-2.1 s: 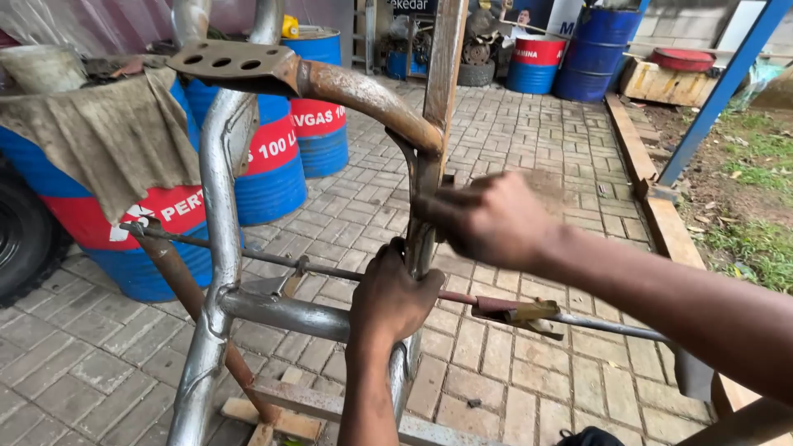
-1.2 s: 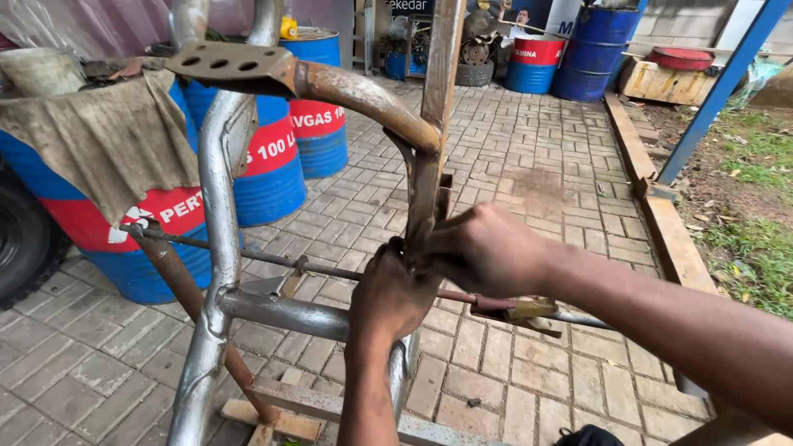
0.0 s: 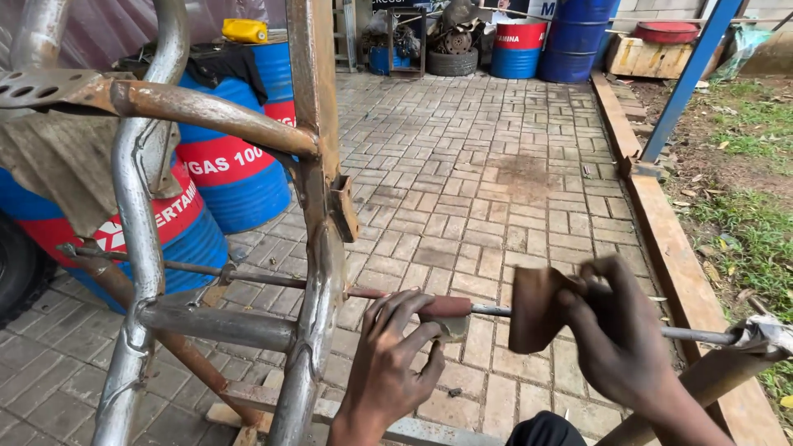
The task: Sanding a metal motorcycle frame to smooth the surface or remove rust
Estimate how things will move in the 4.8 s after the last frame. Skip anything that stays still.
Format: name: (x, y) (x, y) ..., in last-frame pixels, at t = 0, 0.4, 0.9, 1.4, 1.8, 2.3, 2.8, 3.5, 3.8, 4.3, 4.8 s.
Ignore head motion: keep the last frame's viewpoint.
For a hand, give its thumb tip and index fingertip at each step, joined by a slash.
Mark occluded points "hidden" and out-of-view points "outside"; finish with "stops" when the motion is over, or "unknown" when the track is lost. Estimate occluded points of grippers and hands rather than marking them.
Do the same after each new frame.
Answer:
dark brown folded sandpaper: (537, 308) (486, 298) hidden hidden hidden (516, 313) stops
reddish rolled sandpaper: (445, 306) (445, 306) (445, 306) (445, 306) (427, 297) (490, 243) (497, 241) hidden hidden hidden (485, 394)
torn grey and yellow sandpaper scrap: (451, 328) (439, 332) (437, 346) (433, 350) (425, 435) (395, 274) (421, 302) (446, 310) (468, 323) (467, 308) (457, 307)
left hand: (439, 347)/(438, 334) (434, 357)/(424, 358) (429, 386)/(422, 388) (429, 393)/(419, 394) (417, 436)/(418, 428) (399, 316)/(395, 308) (449, 364)/(429, 346) (458, 325)/(448, 298) (465, 330)/(461, 296) (443, 296)/(458, 271) (458, 316)/(451, 293)
right hand: (569, 296)/(580, 288) (485, 276)/(489, 277) (473, 287)/(483, 294) (445, 329)/(452, 314) (449, 298)/(450, 293) (512, 259)/(505, 274) (522, 253)/(513, 272) unknown

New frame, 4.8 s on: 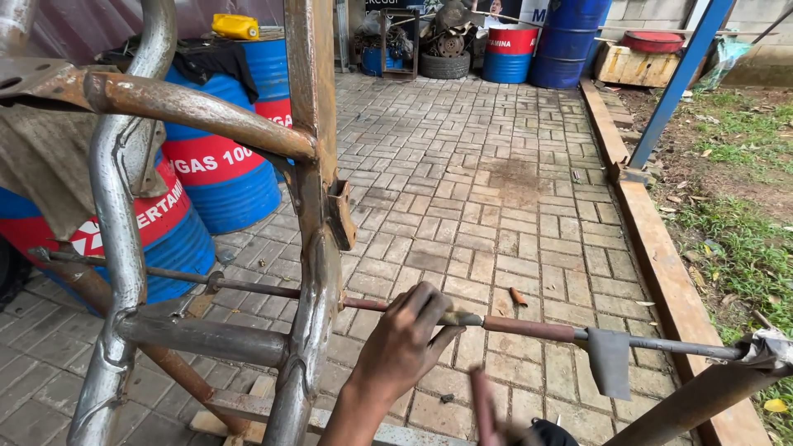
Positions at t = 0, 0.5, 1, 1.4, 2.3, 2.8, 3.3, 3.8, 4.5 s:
reddish rolled sandpaper: (484, 406) (451, 276) (458, 283) (469, 282) (460, 283) (461, 281) (460, 281) (451, 248) (460, 242)
torn grey and yellow sandpaper scrap: (458, 317) (448, 327) (445, 319) (452, 319) (449, 309) (452, 309) (452, 310) (431, 313) (430, 314)
left hand: (460, 327)/(453, 303) (453, 346)/(453, 329) (438, 327)/(437, 303) (417, 314)/(440, 298) (430, 324)/(444, 303) (444, 328)/(448, 308) (450, 319)/(453, 316) (434, 337)/(420, 283) (323, 344)/(273, 304)
right hand: (511, 388)/(517, 362) (458, 279)/(449, 293) (448, 333)/(442, 310) (463, 325)/(453, 320) (468, 328)/(457, 302) (464, 326)/(456, 305) (458, 326)/(459, 310) (438, 334)/(442, 263) (455, 266)/(475, 299)

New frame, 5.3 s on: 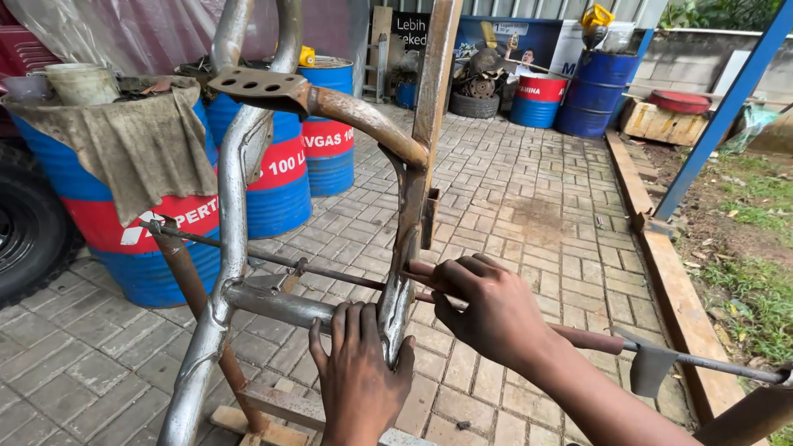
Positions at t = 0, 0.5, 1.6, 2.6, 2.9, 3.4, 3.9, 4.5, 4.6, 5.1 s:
reddish rolled sandpaper: (424, 271) (416, 274) (415, 262) (424, 246) (424, 241) (424, 241) (424, 250) (426, 285) (430, 256) (437, 244)
right hand: (441, 295)/(443, 291) (415, 285)/(412, 277) (414, 274)/(404, 275) (433, 300)/(400, 298) (420, 285)/(393, 287) (419, 290)/(396, 299) (421, 289)/(395, 309) (429, 308)/(383, 323) (431, 292)/(390, 304) (427, 288)/(385, 306)

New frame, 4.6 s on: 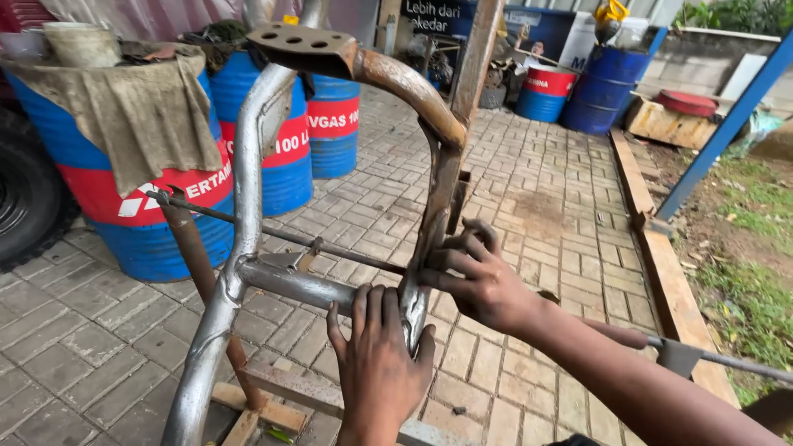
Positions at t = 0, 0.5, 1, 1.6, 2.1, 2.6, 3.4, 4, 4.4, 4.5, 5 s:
reddish rolled sandpaper: (461, 242) (471, 230) (467, 258) (470, 238) (462, 236) (475, 259) (449, 278) (444, 279) (436, 266) (414, 306) (427, 292)
left hand: (432, 326)/(393, 293) (434, 330)/(394, 293) (434, 328)/(400, 298) (431, 332)/(392, 295) (434, 331)/(392, 296) (430, 332)/(392, 295) (425, 349)/(392, 292) (413, 377)/(350, 307) (413, 381)/(352, 312) stops
right hand: (460, 279)/(417, 289) (456, 275)/(412, 290) (447, 293)/(416, 296) (446, 281)/(416, 289) (439, 282)/(412, 291) (440, 298)/(419, 298) (412, 317)/(404, 318) (423, 303)/(402, 314) (422, 290)/(406, 303) (419, 300)/(400, 320) (434, 268)/(411, 278)

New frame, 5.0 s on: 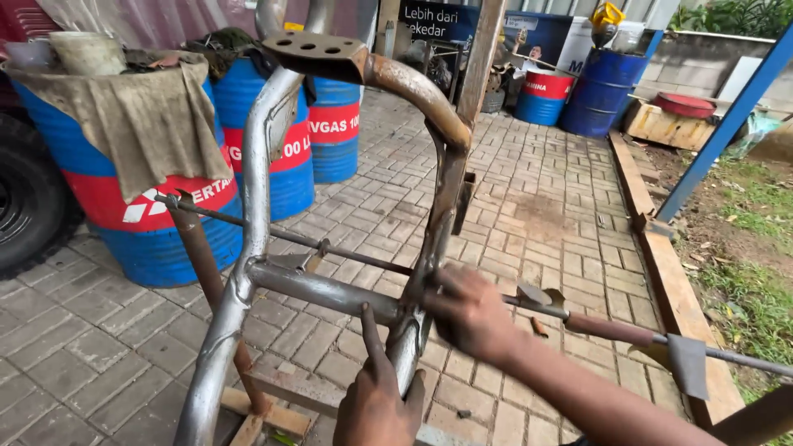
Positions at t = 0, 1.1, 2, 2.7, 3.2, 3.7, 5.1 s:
reddish rolled sandpaper: (431, 287) (432, 223) (381, 219) (416, 251) (422, 248) (413, 252) (417, 247)
left hand: (422, 371)/(362, 307) (423, 372)/(361, 308) (386, 212)/(384, 224) (437, 239)/(427, 255) (438, 241)/(422, 257) (428, 248)/(413, 269) (435, 241)/(423, 267)
right hand: (437, 263)/(415, 273) (425, 240)/(417, 235) (523, 152)/(522, 128) (471, 167)/(459, 159) stops

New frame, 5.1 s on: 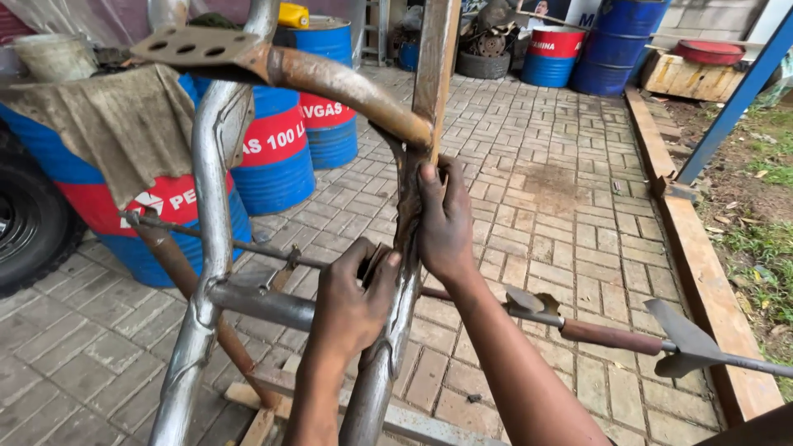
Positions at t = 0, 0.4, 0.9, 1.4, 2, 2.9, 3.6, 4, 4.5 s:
reddish rolled sandpaper: (375, 264) (375, 264) (374, 262) (368, 272) (375, 264) (393, 243) (372, 269) (367, 276) (381, 287)
left hand: (395, 257)/(385, 286) (394, 255)/(382, 283) (392, 262)/(377, 285) (390, 265)/(371, 289) (399, 262)/(379, 285) (404, 243)/(389, 263) (396, 264)/(379, 283) (392, 271)/(365, 253) (391, 253)/(376, 296)
right hand: (432, 164)/(423, 162) (431, 167)/(423, 165) (428, 167)/(422, 164) (434, 166)/(421, 168) (429, 167)/(421, 178) (428, 168)/(422, 168) (397, 204)/(415, 186) (431, 199)/(409, 199) (418, 239)/(435, 190)

